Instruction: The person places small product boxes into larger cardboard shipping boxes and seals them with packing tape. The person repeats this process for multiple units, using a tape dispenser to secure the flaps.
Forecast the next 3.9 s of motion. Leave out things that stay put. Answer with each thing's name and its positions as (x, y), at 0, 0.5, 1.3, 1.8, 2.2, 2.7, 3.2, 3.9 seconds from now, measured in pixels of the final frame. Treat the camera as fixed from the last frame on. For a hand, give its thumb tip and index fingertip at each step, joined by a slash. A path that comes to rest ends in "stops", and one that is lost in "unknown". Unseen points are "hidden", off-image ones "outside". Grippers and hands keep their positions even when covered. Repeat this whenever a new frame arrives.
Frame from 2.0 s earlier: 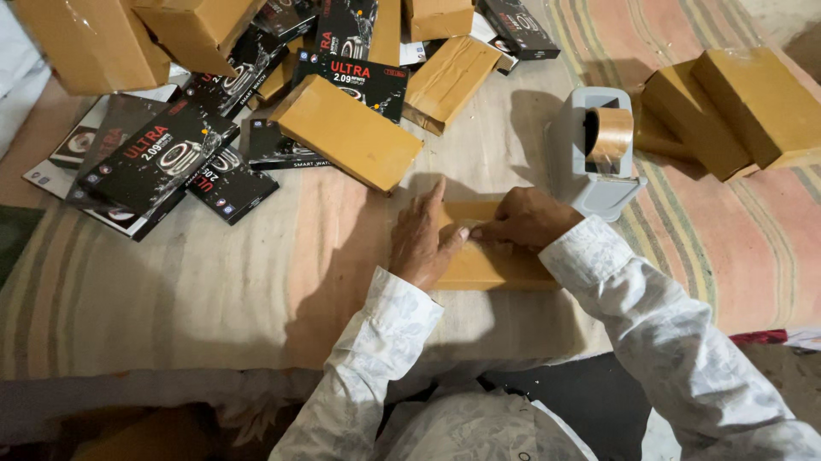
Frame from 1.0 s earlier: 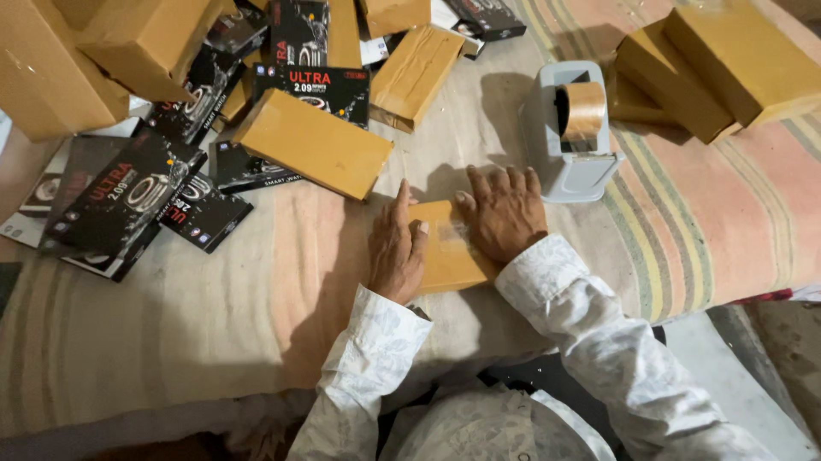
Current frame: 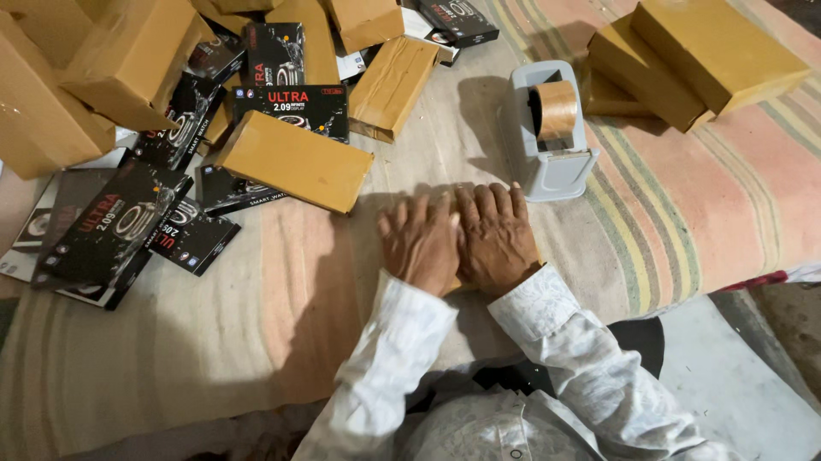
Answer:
left hand: (451, 217)/(439, 194) (442, 202)/(433, 207) (442, 211)/(423, 200) (445, 223)/(430, 209) (446, 223)/(431, 213) (449, 216)/(431, 223) (437, 237)/(437, 222) (445, 233)/(442, 215)
right hand: (454, 229)/(463, 188) (454, 225)/(461, 197) (450, 212)/(473, 203) (454, 221)/(475, 205) (464, 226)/(479, 204) (460, 227)/(481, 216) (458, 227)/(467, 214) (456, 230)/(463, 215)

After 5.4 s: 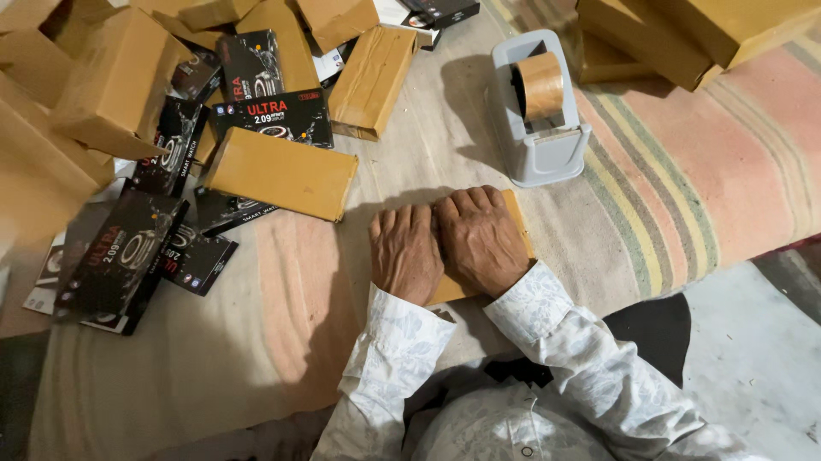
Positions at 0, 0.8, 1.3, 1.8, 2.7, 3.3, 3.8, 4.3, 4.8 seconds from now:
taped brown cardboard box: (452, 250) (455, 263) (451, 250) (440, 223) (442, 227) (546, 282) (717, 162) (669, 99) (669, 99)
left hand: (432, 230)/(427, 214) (462, 316)/(414, 244) (423, 271)/(364, 232) (426, 209)/(408, 178) (416, 197)/(401, 183) (369, 262)/(392, 240) (414, 259)/(411, 250) (406, 261)/(402, 246) (370, 176)/(325, 134)
right hand: (437, 226)/(442, 208) (473, 322)/(475, 229) (498, 268)/(516, 202) (427, 216)/(435, 179) (465, 189)/(468, 168) (607, 267)/(631, 229) (798, 169)/(812, 161) (805, 95)/(799, 93) (598, 232)/(596, 219)

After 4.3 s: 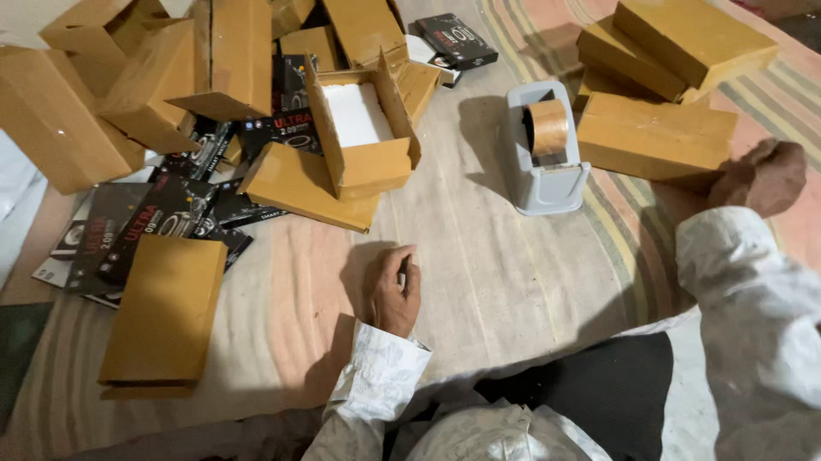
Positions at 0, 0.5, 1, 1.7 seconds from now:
open cardboard box with white lining: (362, 125) (371, 114) (393, 118) (481, 266)
left hand: (413, 262)/(410, 248) (387, 185)/(352, 144) (416, 183)/(399, 140) (365, 284)/(378, 263)
right hand: (767, 159)/(763, 157) (586, 254)/(585, 242) (585, 251)/(586, 245) (576, 252)/(573, 237)

